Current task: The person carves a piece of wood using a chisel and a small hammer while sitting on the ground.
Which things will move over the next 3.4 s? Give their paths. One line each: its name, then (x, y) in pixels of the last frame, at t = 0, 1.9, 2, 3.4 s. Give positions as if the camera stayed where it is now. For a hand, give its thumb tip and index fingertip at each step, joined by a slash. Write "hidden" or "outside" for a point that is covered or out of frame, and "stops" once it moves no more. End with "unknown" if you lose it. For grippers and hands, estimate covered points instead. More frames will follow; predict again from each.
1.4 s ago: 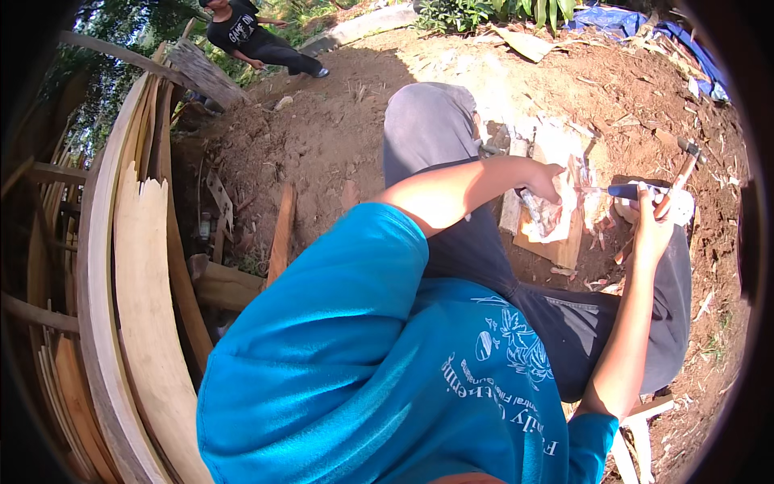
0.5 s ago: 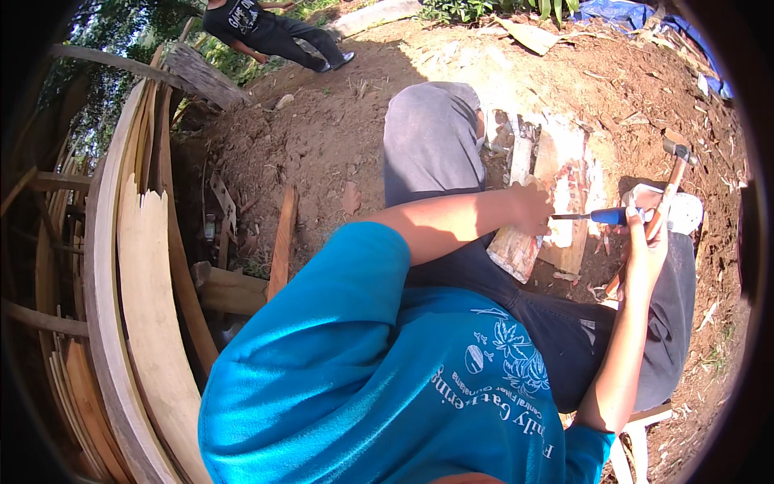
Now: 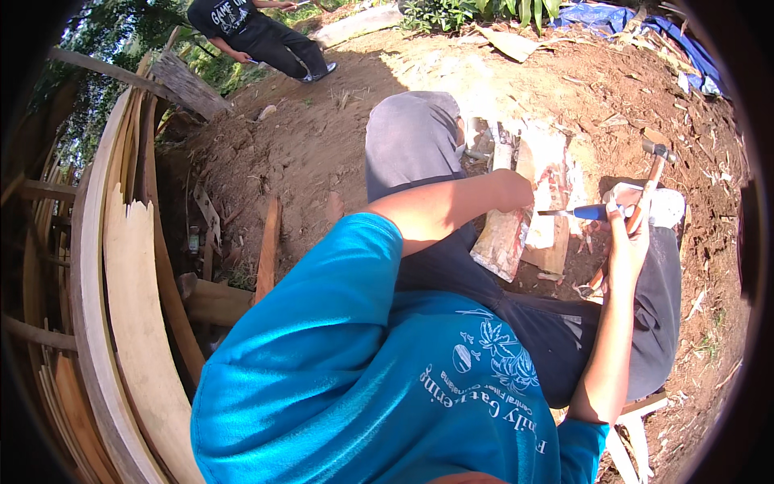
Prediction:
blue-handled chisel: (579, 213) (614, 212) (609, 211) (563, 219)
small wooden-handled hammer: (636, 218) (648, 240) (643, 238) (603, 237)
partly carved piece of wood: (507, 223) (510, 199) (510, 200) (518, 205)
left hand: (509, 203)/(512, 205) (514, 199)/(511, 189) (512, 197)/(507, 188) (533, 195)/(550, 184)
right hand: (614, 204)/(623, 199) (650, 210)/(653, 212) (638, 209)/(641, 209) (586, 226)/(594, 223)

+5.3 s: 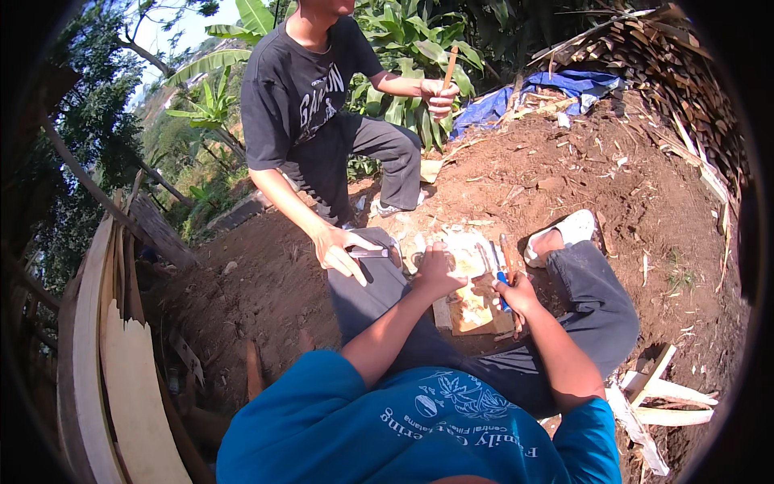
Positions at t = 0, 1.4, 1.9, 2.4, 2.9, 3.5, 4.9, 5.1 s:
blue-handled chisel: (499, 273) (488, 315) (465, 326) (458, 323) (450, 319) (462, 316) (460, 315) (467, 318)
small wooden-handled hammer: (512, 284) (491, 320) (462, 315) (447, 312) (439, 313) (425, 309) (410, 308) (409, 310)
partly carved piece of wood: (441, 264) (432, 273) (429, 272) (426, 268) (427, 261) (433, 277) stops
left hand: (462, 279)/(437, 245) (449, 278)/(434, 254) (433, 257)/(436, 255) (438, 268)/(429, 257) (432, 259)/(426, 253) (421, 266)/(417, 256) (415, 262)/(420, 255) (412, 261)/(415, 254)
right hand: (492, 283)/(500, 282) (470, 317)/(476, 309) (462, 333)/(451, 311) (453, 325)/(437, 301) (443, 325)/(433, 312) (454, 309)/(450, 300) (463, 303)/(454, 305) (466, 308)/(462, 303)

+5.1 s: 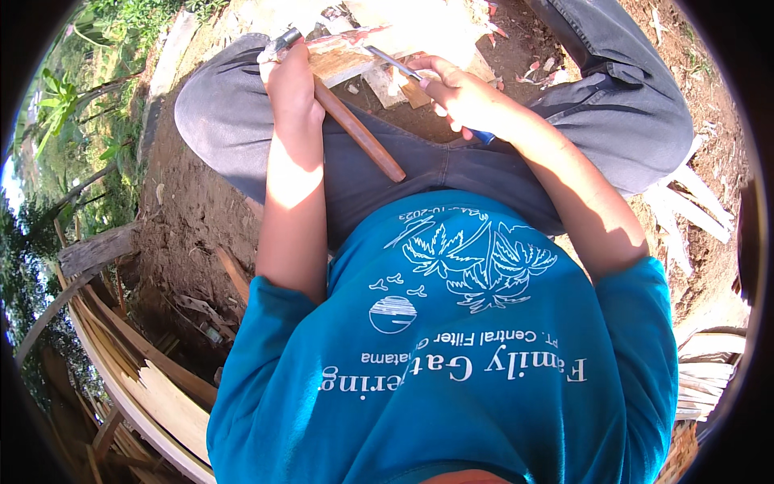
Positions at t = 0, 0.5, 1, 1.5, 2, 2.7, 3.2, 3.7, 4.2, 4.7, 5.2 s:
blue-handled chisel: (429, 90) (413, 84) (425, 83) (407, 85) (422, 69) (420, 49) (415, 42) outside (447, 55) (434, 58) (433, 57)
small wooden-handled hammer: (337, 110) (335, 114) (338, 108) (338, 108) (345, 113) (355, 114) (353, 111) (362, 113) (358, 116) stops
partly carved piece of wood: (341, 58) (338, 56) (338, 56) (337, 54) (346, 55) (353, 54) (351, 46) (360, 52) (361, 56) stops
left hand: (302, 47)/(303, 35) (304, 45)/(308, 34) (302, 47)/(306, 33) (308, 46)/(314, 32) (323, 56)/(314, 40) (342, 54)/(329, 45) (334, 46)/(318, 40) (340, 54)/(331, 44) (342, 58)/(328, 44) (343, 60)/(320, 48) (346, 57)/(335, 42)
right hand: (420, 77)/(411, 69) (407, 76)/(397, 69) (412, 81)/(402, 65) (396, 67)/(384, 64) (420, 77)/(406, 55) (423, 59)/(416, 56) (419, 35)/(410, 34) outside (454, 67)/(442, 51) (439, 70)/(424, 52) (430, 58)/(426, 54)

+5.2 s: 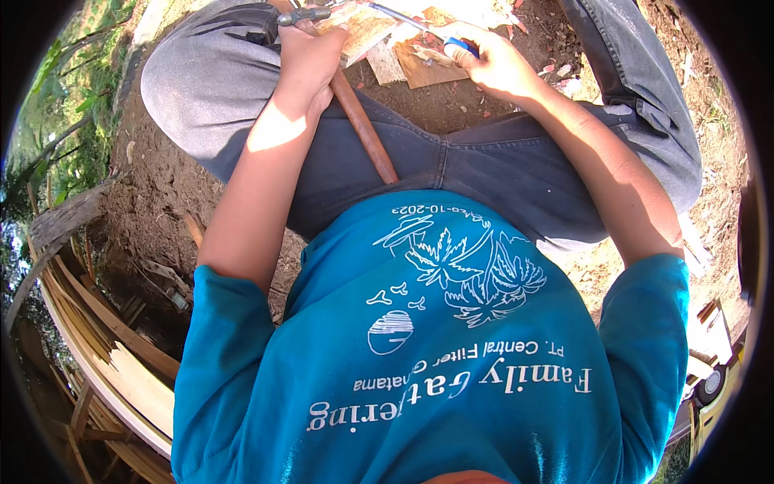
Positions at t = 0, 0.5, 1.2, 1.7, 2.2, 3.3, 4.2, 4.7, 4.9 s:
blue-handled chisel: (447, 41) (455, 31) (434, 41) (432, 27) (418, 25) (462, 60) (466, 41) (465, 24) (461, 23)
partly carved piece of wood: (362, 30) (362, 27) (362, 26) (361, 24) (378, 24) (386, 32) stops
left hand: (348, 27)/(338, 8) (343, 27)/outside (344, 25)/(340, 3) (344, 23)/(341, 1) (363, 25)/(363, 2) (364, 22)/(364, 9) (362, 25)/(362, 13) stops
right hand: (444, 42)/(439, 36) (459, 41)/(448, 26) (437, 39)/(427, 34) (427, 32)/(418, 20) (416, 17)/(407, 11) (462, 68)/(459, 45) (463, 30)/(452, 33) (469, 35)/(456, 17) (462, 32)/(453, 15)

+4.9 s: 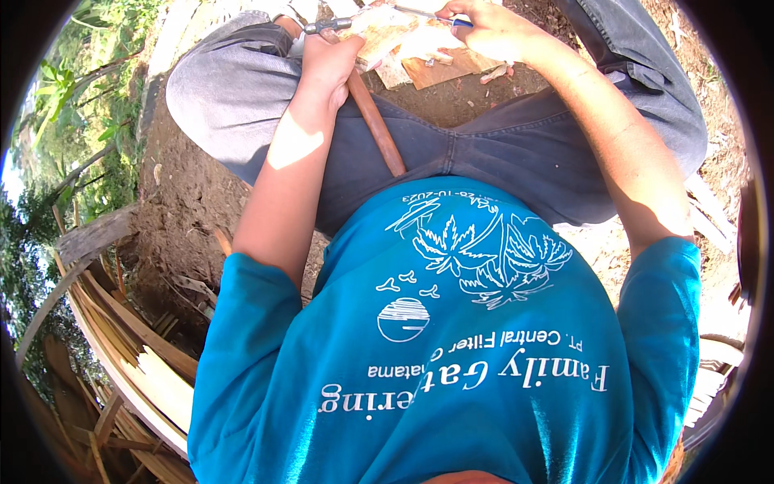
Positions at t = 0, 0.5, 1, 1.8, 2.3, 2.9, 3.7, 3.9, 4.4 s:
blue-handled chisel: (451, 19) (442, 28) (473, 27) (489, 39) (488, 41) (477, 35) (448, 34) (442, 33) (462, 39)
small wooden-handled hammer: (364, 99) (367, 95) (360, 96) (348, 88) (366, 96) (370, 98) (345, 102) (333, 94) (359, 106)
left hand: (362, 35)/(364, 25) (359, 31)/(356, 24) (357, 33)/(357, 26) (351, 36)/(349, 27) (364, 42)/(350, 38) (362, 38)/(359, 34) (359, 38)/(359, 33) (351, 39)/(350, 35) (365, 39)/(364, 34)
right hand: (453, 27)/(443, 13) (443, 22)/(436, 31) (463, 23)/(461, 24) (510, 63)/(490, 41) (505, 57)/(497, 40) (494, 49)/(481, 30) (461, 49)/(446, 35) (461, 53)/(443, 36) (470, 48)/(453, 29)

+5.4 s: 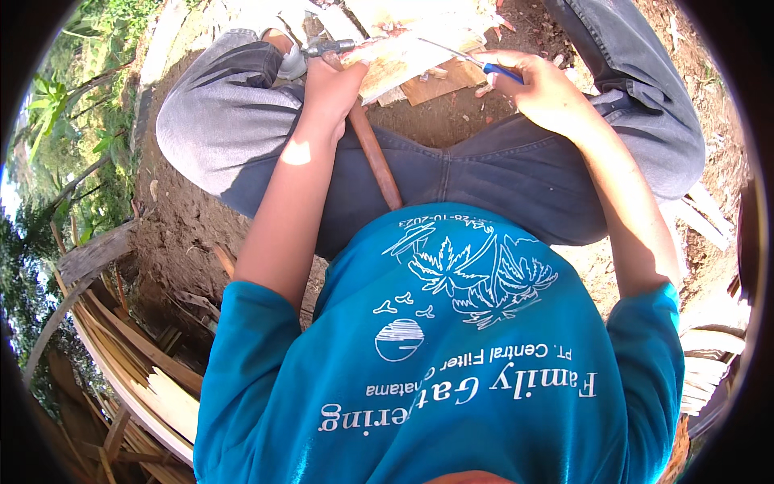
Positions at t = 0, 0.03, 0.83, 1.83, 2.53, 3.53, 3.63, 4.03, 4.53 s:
blue-handled chisel: (486, 68) (489, 73) (481, 59) (482, 53) (470, 66) (488, 65) (482, 66) (479, 73) (494, 59)
partly carved piece of wood: (389, 62) (390, 63) (395, 60) (397, 61) (400, 59) (409, 67) (407, 67) (408, 65) (411, 61)
left hand: (365, 60)/(367, 57) (366, 60)/(367, 57) (367, 60)/(366, 60) (373, 63)/(369, 61) (372, 59)/(366, 61) (381, 65)/(373, 66) stops
right hand: (492, 71)/(477, 51) (497, 78)/(481, 58) (489, 66)/(481, 51) (495, 62)/(478, 48) (464, 60)/(457, 52) (493, 72)/(486, 55) (490, 74)/(486, 59) (476, 67)/(465, 55) (495, 64)/(486, 50)

